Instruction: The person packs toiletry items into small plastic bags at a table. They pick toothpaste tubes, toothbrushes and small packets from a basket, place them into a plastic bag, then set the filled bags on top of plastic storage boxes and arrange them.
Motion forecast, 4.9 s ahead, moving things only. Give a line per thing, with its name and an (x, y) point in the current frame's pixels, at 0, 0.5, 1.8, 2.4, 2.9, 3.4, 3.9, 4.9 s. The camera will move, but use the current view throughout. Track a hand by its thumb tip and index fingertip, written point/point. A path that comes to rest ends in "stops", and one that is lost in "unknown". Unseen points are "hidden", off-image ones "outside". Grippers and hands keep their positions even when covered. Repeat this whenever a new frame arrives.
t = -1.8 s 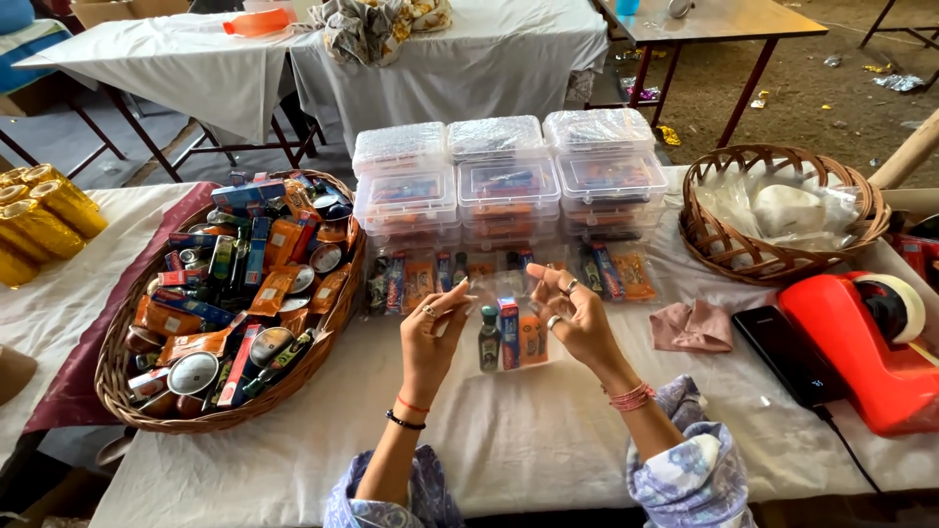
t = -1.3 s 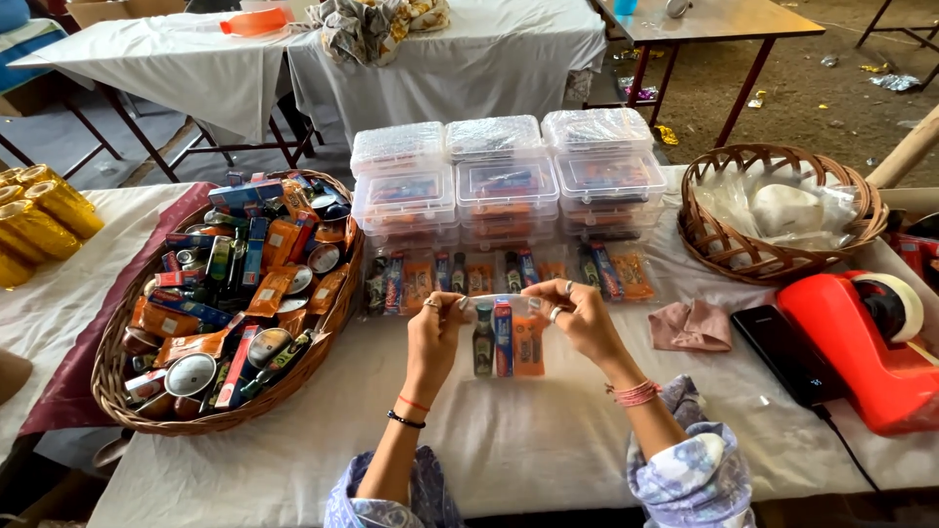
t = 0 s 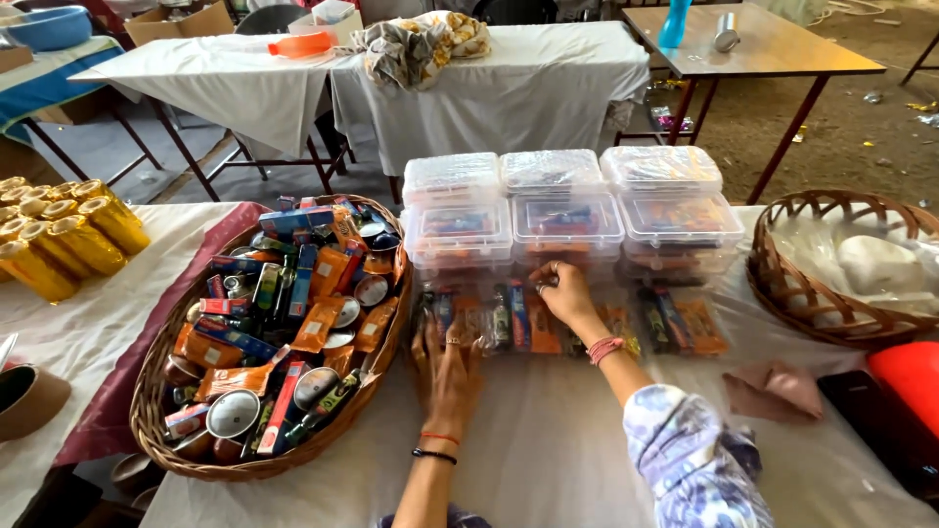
clear bag of toiletries: (452, 315) (452, 315) (452, 315) (452, 315) (452, 315) (445, 326) (447, 326) (449, 359)
left hand: (475, 341)/(456, 317) (500, 354)/(455, 308) (478, 347)/(443, 310) (456, 337)/(424, 318) (457, 332)/(418, 312) (428, 328)/(406, 333) (444, 326)/(422, 342) (445, 366)/(436, 359)
right hand: (537, 287)/(531, 277) (536, 295)/(542, 285) (520, 359)/(525, 319) (531, 352)/(537, 319) (532, 355)/(539, 322) (532, 359)/(539, 323) (533, 360)/(540, 323) (528, 351)/(540, 312)

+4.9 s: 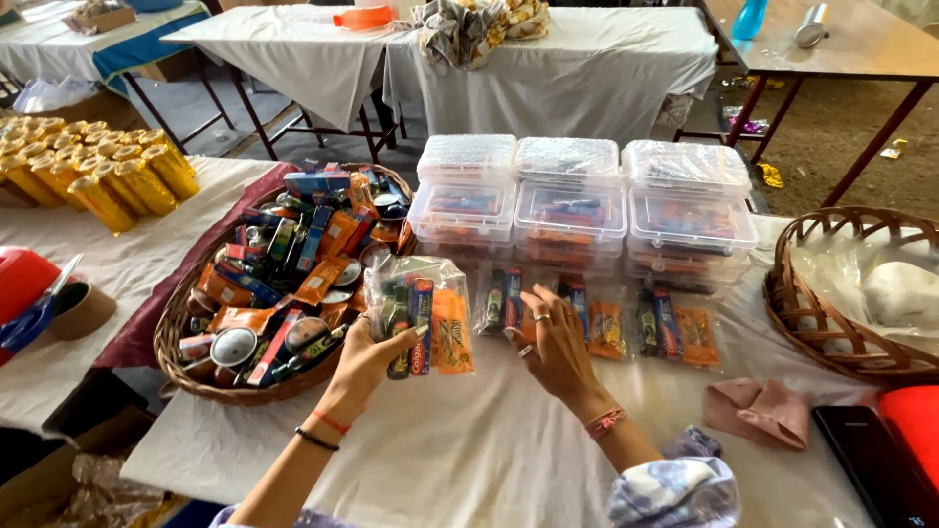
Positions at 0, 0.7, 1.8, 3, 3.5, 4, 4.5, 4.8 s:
clear bag of toiletries: (506, 304) (506, 304) (506, 304) (524, 234) (530, 183) (535, 186) stops
clear bag of toiletries: (421, 323) (449, 166) (443, 176) stops
left hand: (419, 329)/(413, 322) (425, 147)/(435, 172) (457, 247)/(448, 242) (506, 228)/(493, 213) (509, 165)/(493, 175) (528, 177)/(511, 158) (528, 177)/(506, 157) (529, 190)/(503, 189)
right hand: (507, 329)/(526, 293) (483, 159)/(488, 148) (558, 271)/(565, 274) (569, 239)/(571, 223) (560, 181)/(566, 172) (564, 186)/(576, 174) (561, 191)/(576, 177) (565, 195)/(577, 174)

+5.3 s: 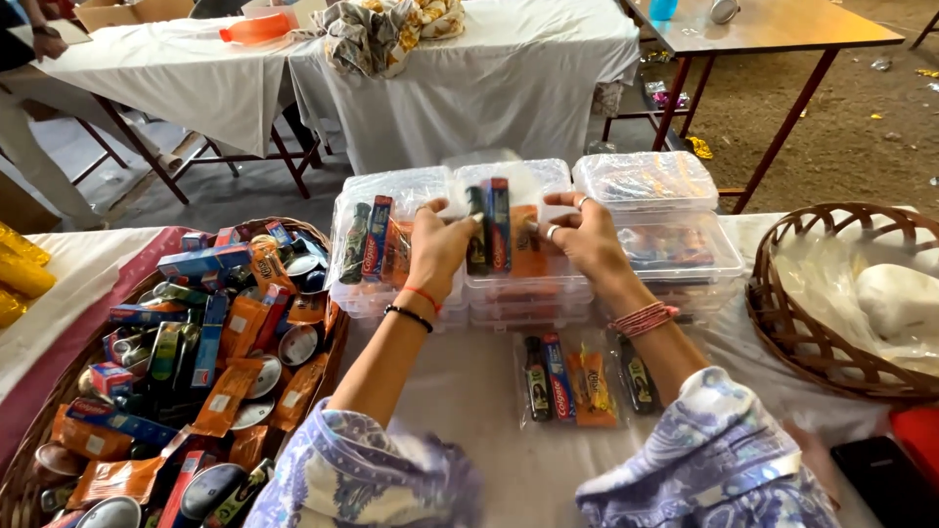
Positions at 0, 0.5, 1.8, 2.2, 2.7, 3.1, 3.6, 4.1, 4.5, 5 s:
clear bag of toiletries: (506, 227) (542, 162) stops
clear bag of toiletries: (379, 242) (379, 242) (376, 241) (373, 179) (387, 171) (380, 174) stops
clear bag of toiletries: (566, 380) (566, 380) (566, 380) (566, 380) (566, 380) (566, 380) (566, 380) (565, 372) (572, 380) (520, 317)
left hand: (475, 218)/(446, 199) (516, 156)/(493, 143) (355, 231)/(361, 226) (351, 175)/(336, 151) (362, 169)/(360, 153) (345, 170)/(336, 156) (538, 372)/(509, 358) (547, 360)/(516, 353) (520, 346)/(510, 340) (464, 276)/(459, 254)
right hand: (544, 228)/(547, 200) (577, 162)/(585, 142) (408, 242)/(424, 208) (409, 182)/(420, 146) (414, 173)/(418, 158) (457, 191)/(464, 167) (610, 363)/(617, 344) (597, 391)/(595, 351) (593, 343)/(595, 326) (572, 267)/(560, 255)

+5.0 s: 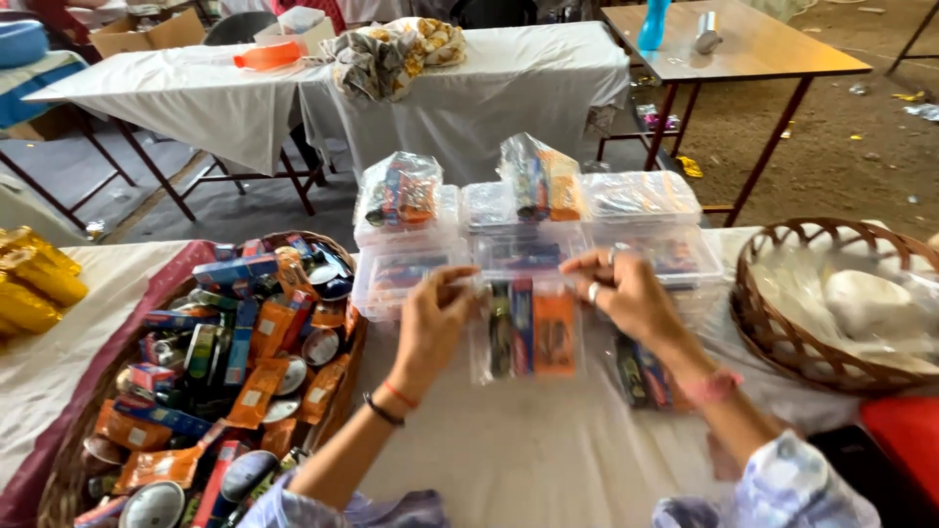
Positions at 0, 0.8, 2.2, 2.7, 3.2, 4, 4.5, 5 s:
clear bag of toiletries: (530, 329) (468, 209) (472, 193) stops
clear bag of toiletries: (653, 374) (653, 374) (653, 374) (653, 374) (631, 382) (671, 228) (601, 195) (607, 194)
left hand: (477, 290)/(471, 271) (429, 172)/(428, 172) (453, 205)/(425, 171) (594, 350)/(585, 338) (596, 360)/(574, 334) (565, 345)/(578, 341) (579, 354)/(586, 350) (555, 336)/(564, 338)
right hand: (577, 282)/(566, 271) (496, 176)/(492, 171) (650, 194)/(636, 182) (681, 326)/(681, 313) (654, 353)/(656, 331) (696, 195)/(693, 191) (620, 172)/(619, 178) (554, 157)/(566, 147)

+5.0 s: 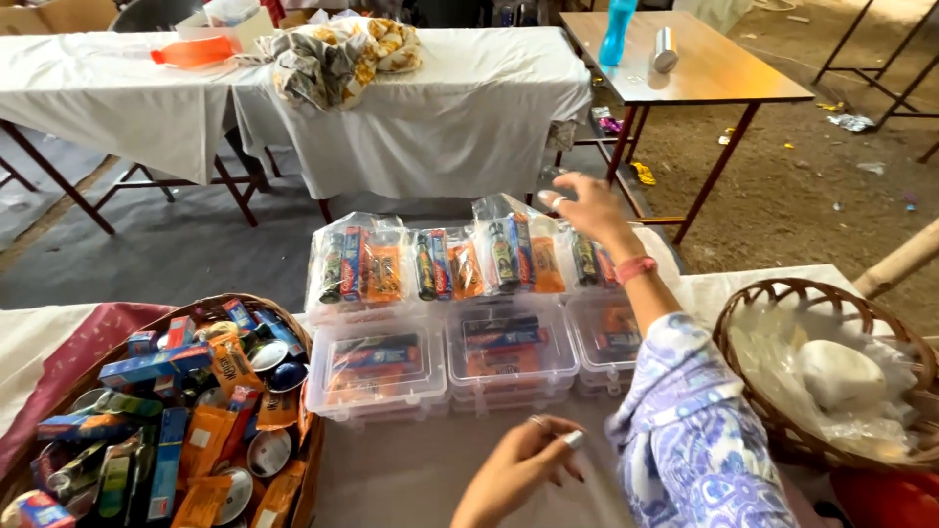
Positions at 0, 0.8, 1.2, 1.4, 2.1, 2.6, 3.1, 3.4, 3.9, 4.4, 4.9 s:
clear bag of toiletries: (521, 252) (527, 338) (544, 426) (545, 411) (551, 435) (552, 416) (570, 433) (570, 278) (527, 240) (533, 245) (519, 246)
left hand: (569, 439)/(577, 436) (507, 388)/(478, 352) (510, 391)/(520, 384) (513, 389)/(518, 374) (494, 389)/(499, 373) (512, 409)/(513, 379) (511, 389)/(518, 378) (500, 220)/(502, 213) (469, 208)/(473, 206) (473, 200)/(471, 198) (349, 202)/(335, 189)
right hand: (552, 198)/(565, 185) (576, 318)/(571, 299) (570, 394)/(582, 340) (580, 383)/(588, 355) (602, 374)/(591, 373) (585, 406)/(568, 379) (600, 378)/(589, 372) (595, 221)/(590, 214) (546, 204)/(544, 201) (537, 218)/(534, 190) (501, 249)/(502, 209)

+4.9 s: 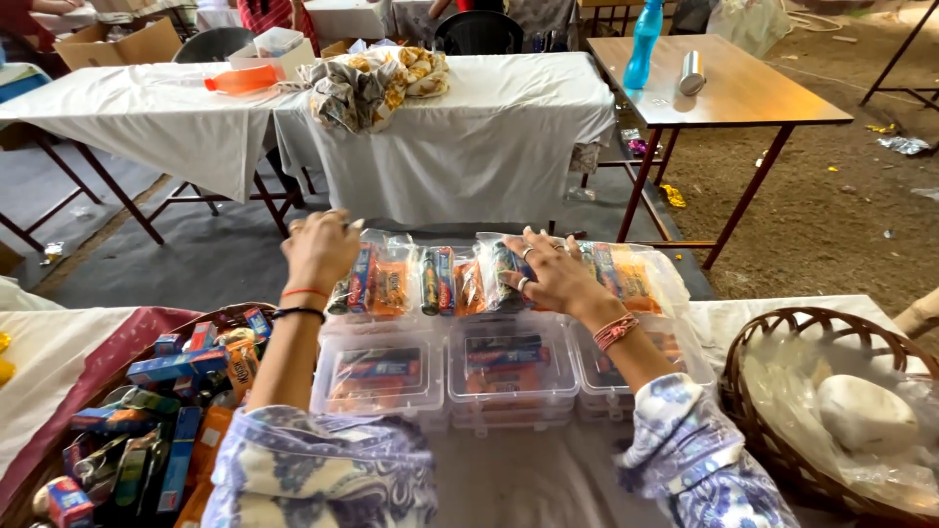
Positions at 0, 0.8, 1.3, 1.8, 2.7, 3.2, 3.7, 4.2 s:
clear bag of toiletries: (370, 279) (359, 283) (365, 299) (443, 339) (448, 363) (361, 266) (366, 275) (378, 278)
left hand: (360, 226)/(349, 213) (335, 269)/(327, 271) (339, 279)/(325, 264) (391, 311)/(400, 300) (402, 321)/(404, 299) (315, 208)/(318, 199) (331, 236)/(328, 235) (396, 258)/(373, 235)
right hand: (506, 276)/(509, 236) (466, 293)/(465, 243) (420, 275)/(430, 241) (487, 280)/(483, 271) (494, 322)/(477, 294) (428, 216)/(415, 214) (402, 241)/(405, 238) (451, 226)/(452, 222)

